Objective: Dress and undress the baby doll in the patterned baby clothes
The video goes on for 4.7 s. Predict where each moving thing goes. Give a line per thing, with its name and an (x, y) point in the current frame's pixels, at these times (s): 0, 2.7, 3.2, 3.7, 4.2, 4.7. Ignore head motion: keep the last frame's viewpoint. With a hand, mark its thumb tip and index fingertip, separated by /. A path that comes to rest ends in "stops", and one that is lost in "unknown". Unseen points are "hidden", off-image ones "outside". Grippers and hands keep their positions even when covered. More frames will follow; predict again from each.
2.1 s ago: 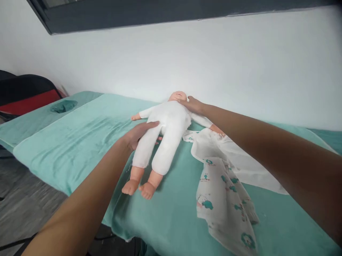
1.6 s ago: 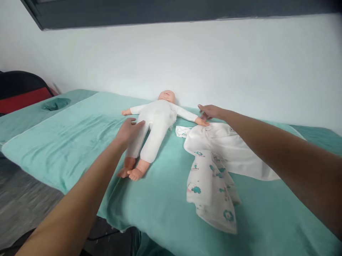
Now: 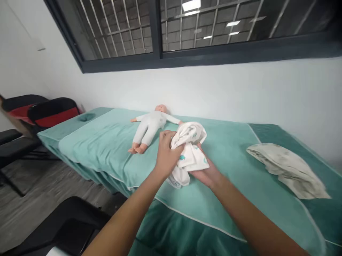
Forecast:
white baby clothes with teal print: (188, 153) (68, 248) hidden hidden hidden hidden
cream patterned baby shirt: (283, 171) (283, 171) (283, 171) (283, 171) (284, 157) (276, 152)
cream patterned baby pants: (294, 164) (294, 164) (294, 164) (294, 164) (305, 155) (299, 152)

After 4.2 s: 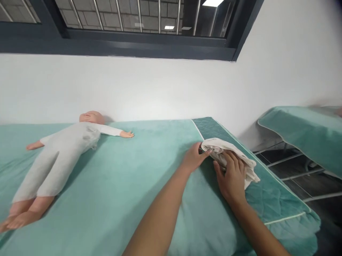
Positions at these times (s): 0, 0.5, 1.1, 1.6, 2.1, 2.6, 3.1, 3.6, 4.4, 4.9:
cream patterned baby shirt: (222, 151) (216, 149) (151, 165) (154, 161) (155, 163) (118, 196) (139, 180) (142, 190) (153, 186) (154, 171)
cream patterned baby pants: (235, 151) (231, 149) (164, 145) (194, 154) (222, 163) (238, 171) stops
left hand: (210, 151)/(205, 145) (197, 144)/(195, 150) (121, 153)/(121, 153) (122, 149)/(128, 148) (131, 156)/(131, 151) (123, 179)/(119, 183) (26, 172)/(72, 150) (78, 188)/(70, 185) (134, 172)/(135, 166) (139, 157)/(135, 146)
right hand: (217, 164)/(223, 152) (207, 154)/(216, 148) (159, 157)/(159, 149) unknown

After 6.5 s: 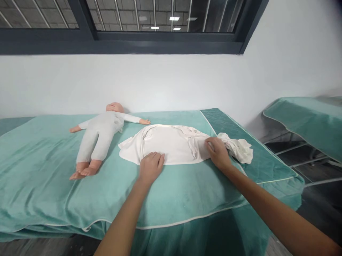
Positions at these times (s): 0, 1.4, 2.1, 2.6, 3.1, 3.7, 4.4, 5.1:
left hand: (163, 155)/(160, 163) (160, 151)/(158, 160) (160, 151)/(158, 160) (160, 151)/(158, 160) (160, 151)/(158, 160) (160, 151)/(157, 160) (159, 150)/(157, 160) (146, 154)/(147, 154)
right hand: (206, 144)/(205, 145) (213, 126)/(213, 123) (210, 130)/(206, 127) (201, 133)/(201, 131) (203, 138)/(202, 133) (195, 128)/(195, 130) (208, 135)/(208, 132) (174, 148)/(173, 139)

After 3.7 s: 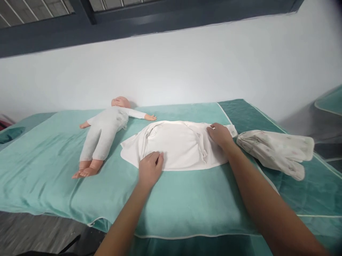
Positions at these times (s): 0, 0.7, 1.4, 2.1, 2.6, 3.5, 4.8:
cream patterned baby shirt: (174, 145) (177, 146) (167, 147) (177, 145) (181, 147) (182, 147) (176, 149)
left hand: (161, 154)/(158, 165) (161, 154)/(159, 164) (144, 158)/(146, 158) (141, 163)/(144, 163) (144, 163)/(145, 162) (128, 146)/(126, 145) (144, 161)/(145, 164)
right hand: (208, 126)/(208, 128) (226, 137)/(226, 133) (179, 152)/(179, 141) (149, 128)/(147, 125) (152, 128)/(150, 122) (157, 140)/(156, 134) (152, 142)/(156, 133)

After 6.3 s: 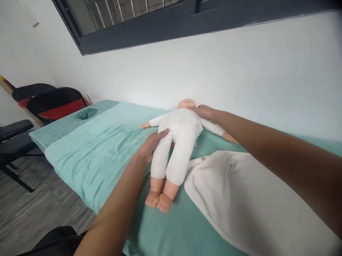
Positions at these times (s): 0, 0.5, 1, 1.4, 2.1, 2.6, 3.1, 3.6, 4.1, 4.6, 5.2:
baby doll with white body: (179, 128) (329, 193) (314, 200) (328, 213) outside outside outside outside outside outside outside
cream patterned baby shirt: (248, 199) (248, 199) (248, 199) (209, 180) (226, 191) (226, 192) (226, 188) (222, 187) (235, 173) (264, 198) (264, 187)
left hand: (171, 130)/(175, 132) outside/(336, 206) unknown
right hand: (187, 108)/(194, 112) (331, 135)/(325, 128) (316, 154)/(312, 144) (228, 166)/(228, 160) (241, 170)/(241, 164) (234, 167)/(238, 161) (341, 167)/(325, 159) outside outside outside outside

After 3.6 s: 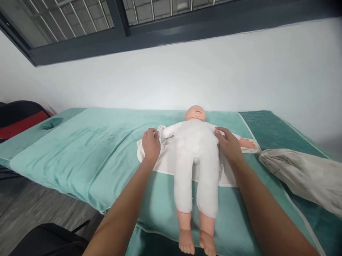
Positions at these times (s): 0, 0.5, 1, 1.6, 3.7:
cream patterned baby shirt: (167, 155) (171, 143) (176, 150) (181, 145) hidden
left hand: (156, 133)/(157, 132) (180, 116)/(180, 116) (197, 133)/(199, 130) (177, 158)/(177, 166) unknown
right hand: (215, 130)/(215, 129) (209, 133)/(207, 124) (206, 137)/(204, 128) (207, 134)/(207, 136) (232, 141)/(234, 147)

